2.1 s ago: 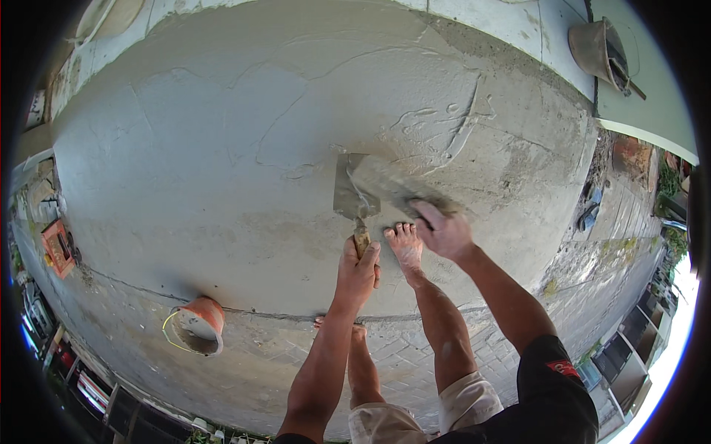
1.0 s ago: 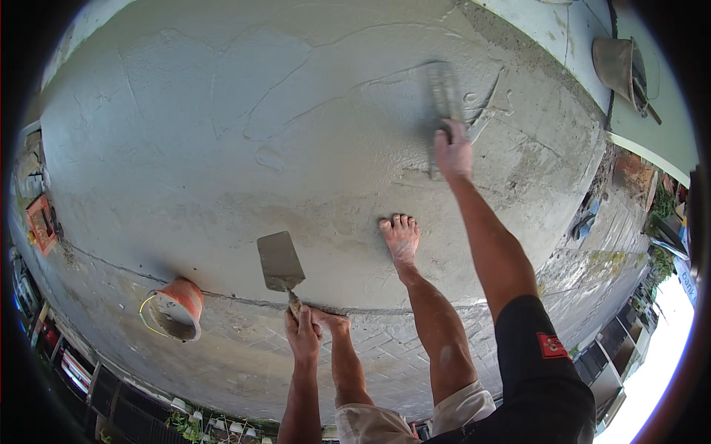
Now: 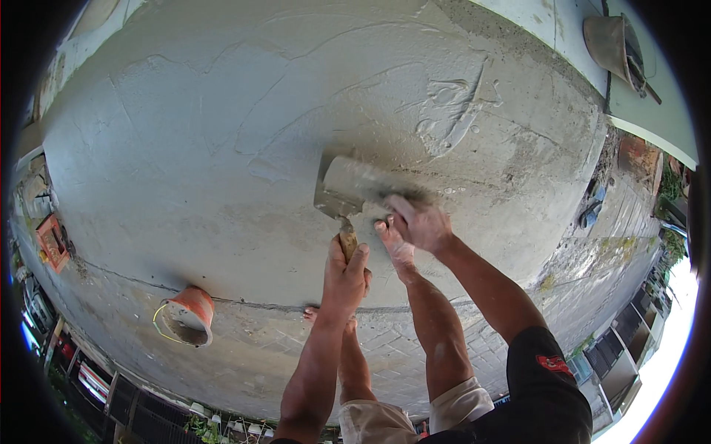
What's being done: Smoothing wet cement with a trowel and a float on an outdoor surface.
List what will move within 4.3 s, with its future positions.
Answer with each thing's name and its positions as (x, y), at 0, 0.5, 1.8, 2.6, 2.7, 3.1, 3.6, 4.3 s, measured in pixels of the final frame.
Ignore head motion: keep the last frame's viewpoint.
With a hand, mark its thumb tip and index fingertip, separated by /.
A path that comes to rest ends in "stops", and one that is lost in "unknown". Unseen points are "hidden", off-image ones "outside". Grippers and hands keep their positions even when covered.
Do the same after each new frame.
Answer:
steel trowel with wooden handle: (338, 204) (323, 261) (269, 294) (268, 283) (267, 282) (268, 284) (258, 284) (254, 290)
long rectangular cement float: (380, 189) (344, 160) (220, 197) (291, 55) (269, 61) (198, 198) (255, 74) (253, 206)
left hand: (362, 245)/(358, 247) (347, 296)/(340, 293) (291, 319)/(293, 317) (292, 314)/(294, 316) (291, 313)/(293, 316) (293, 310)/(295, 310) (279, 316)/(285, 314) (276, 318)/(281, 319)
right hand: (394, 215)/(390, 199) (363, 188)/(359, 171) (218, 210)/(220, 200) (296, 50)/(298, 50) (271, 56)/(273, 56) (196, 207)/(199, 199) (248, 63)/(251, 64) (260, 224)/(261, 212)

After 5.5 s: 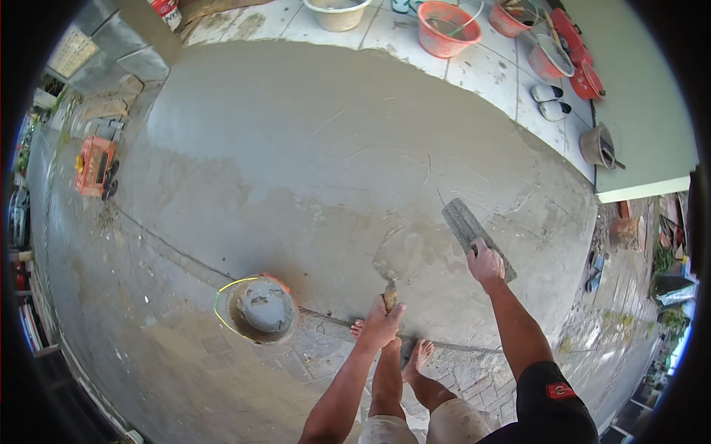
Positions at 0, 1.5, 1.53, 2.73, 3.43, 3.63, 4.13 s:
steel trowel with wooden handle: (392, 264) (233, 264) (232, 262) (347, 339) (442, 363) (446, 359) (411, 392)
long rectangular cement float: (478, 240) (457, 399) (457, 401) (509, 406) (543, 434) (552, 424) (560, 380)
orange bucket with yellow handle: (263, 309) (266, 308) (265, 306) (398, 374) (475, 387) (481, 380) (463, 381)
left hand: (401, 304)/(393, 307) (229, 296)/(225, 294) (231, 294)/(230, 293) (344, 375)/(336, 378) (451, 381)/(444, 386) (455, 385)/(446, 382) (442, 389)/(431, 386)
right hand: (469, 255)/(472, 249) (449, 408)/(450, 413) (450, 411)/(451, 416) (500, 415)/(503, 417) (538, 436)/(537, 441) (547, 427)/(546, 432) (555, 386)/(555, 391)

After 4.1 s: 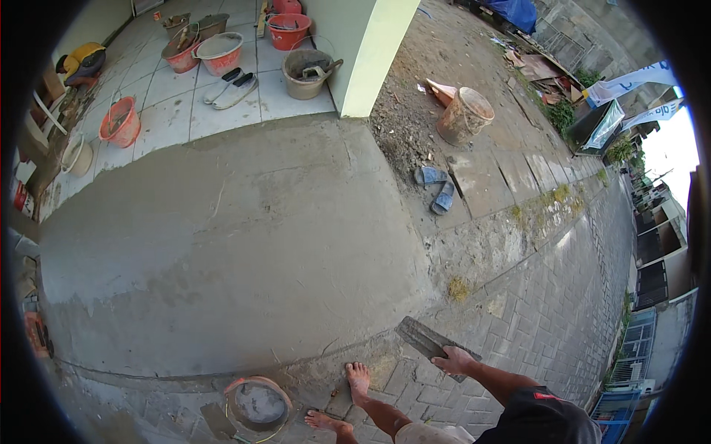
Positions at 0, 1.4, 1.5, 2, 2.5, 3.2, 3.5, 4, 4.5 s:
steel trowel with wooden handle: (220, 424) (248, 392) (247, 392) (266, 398) (264, 400) (256, 400) (255, 407) (263, 412) (251, 325)
long rectangular cement float: (438, 347) (397, 393) (401, 391) (381, 389) (398, 386) (402, 347) (387, 348) (382, 344) (375, 312)
left hand: (261, 416)/(255, 416) (254, 403)/(257, 402) (255, 403)/(257, 402) (284, 411)/(284, 415) (279, 408)/(282, 412) (271, 396)/(282, 401) (276, 404)/(285, 406) (297, 410)/(301, 412) (287, 341)/(286, 347)
right hand: (432, 361)/(445, 364) (400, 406)/(414, 403) (404, 404)/(417, 402) (386, 403)/(399, 400) (403, 398)/(415, 395) (409, 357)/(419, 352) (396, 358)/(405, 353) (389, 354)/(400, 349) (378, 326)/(390, 324)

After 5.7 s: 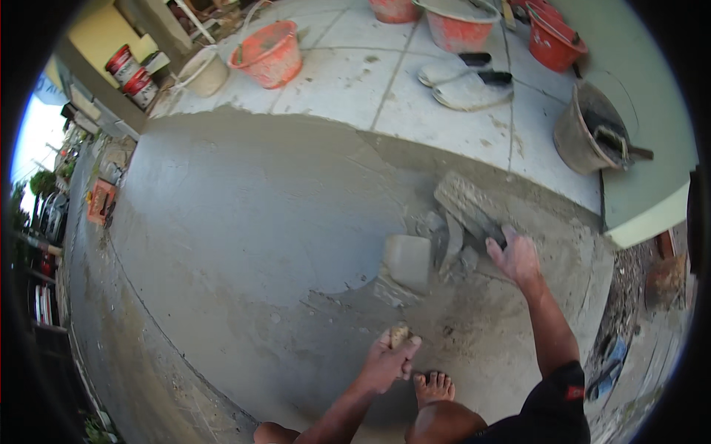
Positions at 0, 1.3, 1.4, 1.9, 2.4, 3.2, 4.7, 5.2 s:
steel trowel with wooden handle: (403, 280) (358, 321) (361, 318) (366, 318) (356, 323) (373, 319) (374, 321) (364, 325)
long rectangular cement float: (480, 218) (494, 258) (484, 254) (425, 173) (455, 224) (400, 180) (383, 172) (362, 176)
left hand: (417, 338)/(410, 340) (369, 372)/(359, 374) (371, 369)/(362, 371) (378, 369)/(368, 371) (368, 376)/(358, 377) (381, 371)/(372, 370) (387, 371)/(374, 376) (379, 375)/(369, 378)
right hand: (490, 242)/(506, 238) (506, 277)/(515, 260) (493, 270)/(501, 253) (423, 176)/(434, 169) (461, 224)/(474, 222) (398, 168)/(405, 159) (380, 172)/(394, 166) (342, 182)/(345, 173)

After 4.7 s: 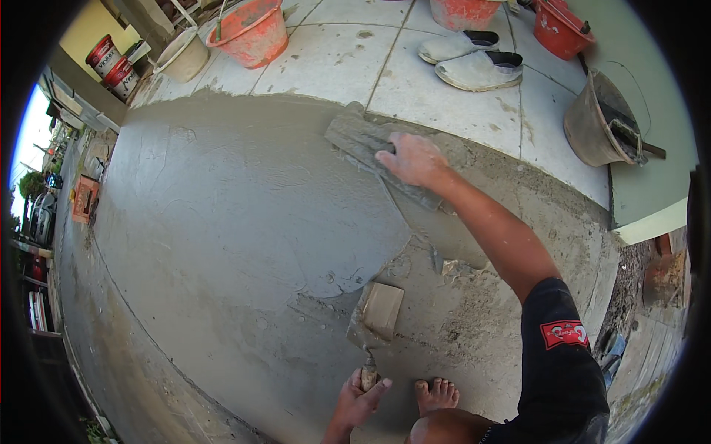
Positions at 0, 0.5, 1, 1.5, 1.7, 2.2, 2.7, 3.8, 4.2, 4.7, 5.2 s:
steel trowel with wooden handle: (374, 324) (363, 329) (357, 332) (353, 332) (353, 335) (350, 334) (355, 330) (350, 332) stops
long rectangular cement float: (386, 157) (361, 160) (481, 227) (370, 169) (369, 159) (413, 196) (399, 168) (382, 157) (457, 204) (329, 162) (521, 243)
left hand: (390, 379)/(375, 385) (381, 384)/(370, 387) (376, 387)/(364, 390) (374, 388)/(363, 391) (372, 392)/(362, 394) (369, 391)/(359, 393) (374, 387)/(363, 390) (370, 390)/(360, 392) (371, 394)/(361, 396) (368, 395)/(359, 398) (367, 389)/(358, 391)
right hand: (382, 155)/(397, 150) (338, 167)/(341, 156) (490, 224)/(486, 219) (369, 156)/(377, 155) (359, 144)/(371, 145) (407, 196)/(420, 181) (385, 160)/(398, 160) (368, 145)/(377, 146) (466, 190)/(460, 188) (312, 150)/(325, 158) (525, 247)/(523, 235)

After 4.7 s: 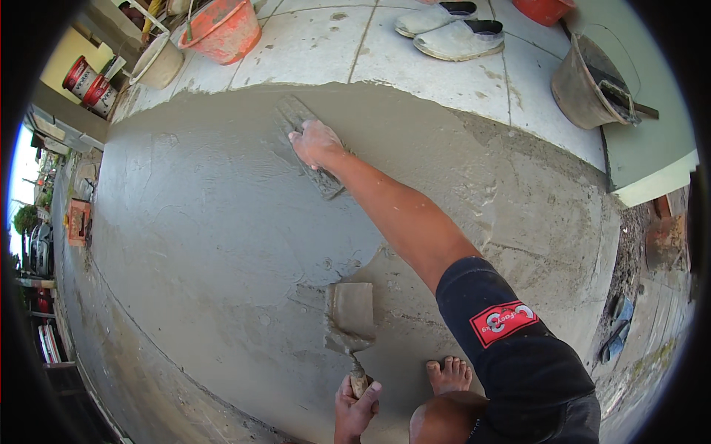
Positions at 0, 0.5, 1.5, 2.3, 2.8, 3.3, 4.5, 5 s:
steel trowel with wooden handle: (349, 326) (352, 322) (411, 290) (292, 356) (291, 368) (291, 377) (278, 389) (279, 409)
long rectangular cement float: (312, 148) (517, 210) (468, 249) (507, 219) (385, 256) (398, 304) (276, 210) (400, 297)
left hand: (378, 382)/(369, 386) (376, 376)/(368, 379) (429, 348)/(426, 350) (317, 398)/(318, 401) (322, 411)/(321, 416) (323, 420)/(321, 424) (317, 430)/(316, 431) (316, 441)/(319, 443)
right hand: (293, 138)/(307, 145) (522, 215)/(519, 203) (466, 292)/(467, 269) (514, 225)/(515, 207) (406, 264)/(399, 244) (416, 308)/(406, 293) (277, 227)/(282, 211) (424, 309)/(410, 294)

